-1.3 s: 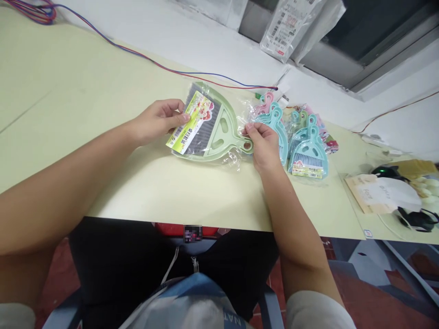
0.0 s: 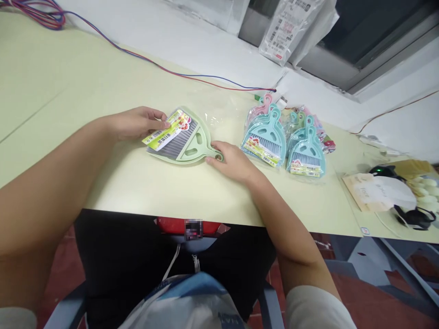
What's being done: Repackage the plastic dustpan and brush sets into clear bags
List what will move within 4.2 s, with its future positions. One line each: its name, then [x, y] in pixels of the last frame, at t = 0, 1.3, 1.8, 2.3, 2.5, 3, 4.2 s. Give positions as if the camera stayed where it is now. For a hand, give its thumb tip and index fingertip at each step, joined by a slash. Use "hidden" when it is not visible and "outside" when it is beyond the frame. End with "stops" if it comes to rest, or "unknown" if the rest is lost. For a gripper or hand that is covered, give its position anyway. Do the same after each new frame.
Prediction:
light green dustpan: [188, 143] [192, 154] [196, 152] stops
green hand brush with grey bristles: [188, 143] [194, 148] [198, 148] stops
yellow-green printed label card: [167, 131] [164, 111] [160, 115] stops
left hand: [174, 129]/[168, 132] [166, 114]/[169, 106] [167, 121]/[171, 113] [164, 119]/[163, 107] [166, 118]/[156, 105] [166, 120]/[161, 110] [169, 120]/[166, 108]
right hand: [207, 160]/[206, 148] [214, 158]/[212, 150] [224, 157]/[217, 146] [225, 155]/[218, 140] [224, 155]/[218, 140] [223, 154]/[218, 140] [222, 151]/[219, 137]

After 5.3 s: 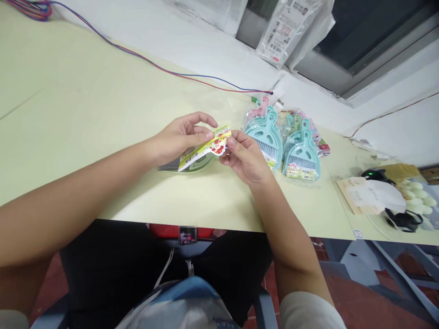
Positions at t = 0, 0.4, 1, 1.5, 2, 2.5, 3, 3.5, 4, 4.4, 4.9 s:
yellow-green printed label card: [204, 148] [204, 155] [201, 153] [200, 132] [200, 132] [201, 134] [201, 135] stops
left hand: [218, 137]/[214, 128] [220, 146]/[213, 130] [218, 148]/[210, 130] [208, 126]/[198, 112] [209, 127]/[198, 112] [210, 130]/[200, 115] [211, 131]/[200, 116] [211, 133]/[202, 117] stops
right hand: [226, 137]/[224, 143] [222, 137]/[220, 140] [224, 143]/[220, 144] [250, 122]/[247, 132] [245, 124]/[249, 133] [242, 127]/[245, 134] [238, 131]/[243, 131] [237, 131]/[243, 132] [235, 132]/[239, 130] [235, 136]/[241, 132] [235, 131]/[238, 131]

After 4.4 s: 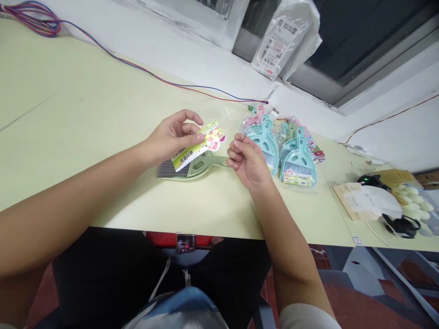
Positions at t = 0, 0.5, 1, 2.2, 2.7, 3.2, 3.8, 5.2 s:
yellow-green printed label card: [199, 145] [199, 146] [199, 147] [199, 148] [200, 148] [200, 148] [200, 150] [209, 159]
left hand: [209, 142]/[200, 127] [208, 143]/[200, 128] [208, 143]/[200, 128] [210, 143]/[201, 130] [211, 143]/[202, 132] [211, 144]/[202, 132] [213, 146]/[204, 134] [218, 159]/[212, 144]
right hand: [231, 144]/[237, 140] [231, 139]/[235, 138] [239, 138]/[239, 137] [229, 138]/[229, 139] [231, 136]/[229, 129] [235, 142]/[233, 139] [234, 139]/[233, 135] [226, 137]/[223, 153]

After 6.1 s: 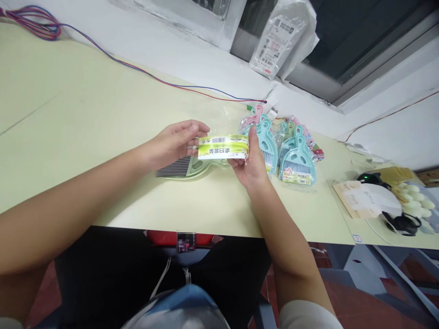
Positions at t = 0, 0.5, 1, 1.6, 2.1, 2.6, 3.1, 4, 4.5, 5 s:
yellow-green printed label card: [222, 147] [211, 166] [211, 165] [212, 169] [216, 168] [220, 161] [218, 168] [186, 144] [140, 130] [140, 130]
left hand: [203, 129]/[207, 135] [221, 178]/[214, 176] [218, 175]/[207, 174] [215, 181]/[212, 177] [212, 186]/[212, 185] [189, 134]/[195, 147] [213, 179]/[209, 175] [194, 137]/[189, 143] [137, 100]/[127, 107] [149, 99]/[148, 102]
right hand: [251, 123]/[231, 141] [218, 138]/[229, 164] [239, 125]/[225, 149] [225, 133]/[223, 161] [221, 132]/[224, 157] [233, 128]/[234, 153] [223, 133]/[226, 159] [233, 128]/[228, 150] [228, 142]/[227, 152] [220, 170]/[213, 152]

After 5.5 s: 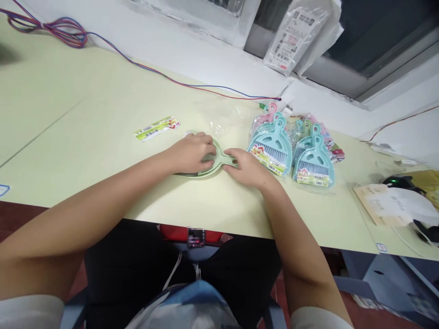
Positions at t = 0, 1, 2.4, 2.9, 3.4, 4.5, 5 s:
light green dustpan: [204, 166] [199, 177] [218, 186] [217, 155] [223, 171] [209, 176] [209, 176]
green hand brush with grey bristles: [208, 159] [207, 154] [179, 149] stops
left hand: [212, 161]/[213, 158] [205, 157]/[205, 156] [187, 143]/[181, 140] [189, 101]/[189, 109] [182, 114]/[184, 113] [172, 115]/[173, 113] [190, 138]/[186, 135]
right hand: [225, 166]/[220, 155] [222, 170]/[219, 161] [249, 173]/[237, 165] [250, 160]/[243, 147] [253, 165]/[242, 155] [250, 147]/[262, 152] [248, 154]/[255, 155]

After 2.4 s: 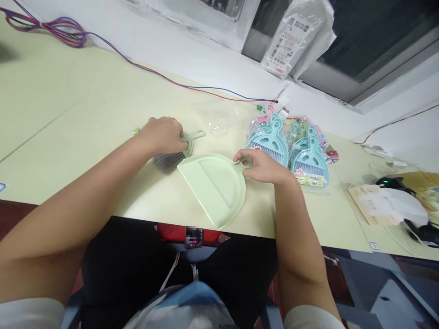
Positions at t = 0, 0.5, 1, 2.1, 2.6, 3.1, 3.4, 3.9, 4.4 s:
light green dustpan: [215, 186] [215, 155] [221, 171] [207, 175] stops
green hand brush with grey bristles: [177, 149] [175, 146] [175, 146] [175, 146] [178, 148] [179, 149] [180, 148] [178, 149] [177, 139]
left hand: [186, 144]/[180, 140] [188, 101]/[188, 109] [181, 114]/[182, 114] [171, 115]/[171, 113] [189, 138]/[185, 135] [190, 142]/[184, 137] [188, 141]/[187, 139] [184, 144]/[182, 138] [183, 127]/[182, 121]
right hand: [246, 173]/[235, 165] [247, 160]/[241, 147] [250, 165]/[239, 155] [247, 148]/[259, 153] [245, 155]/[252, 155] [244, 155]/[251, 155] [244, 154]/[250, 156] [244, 154]/[250, 155] [228, 152]/[235, 156]

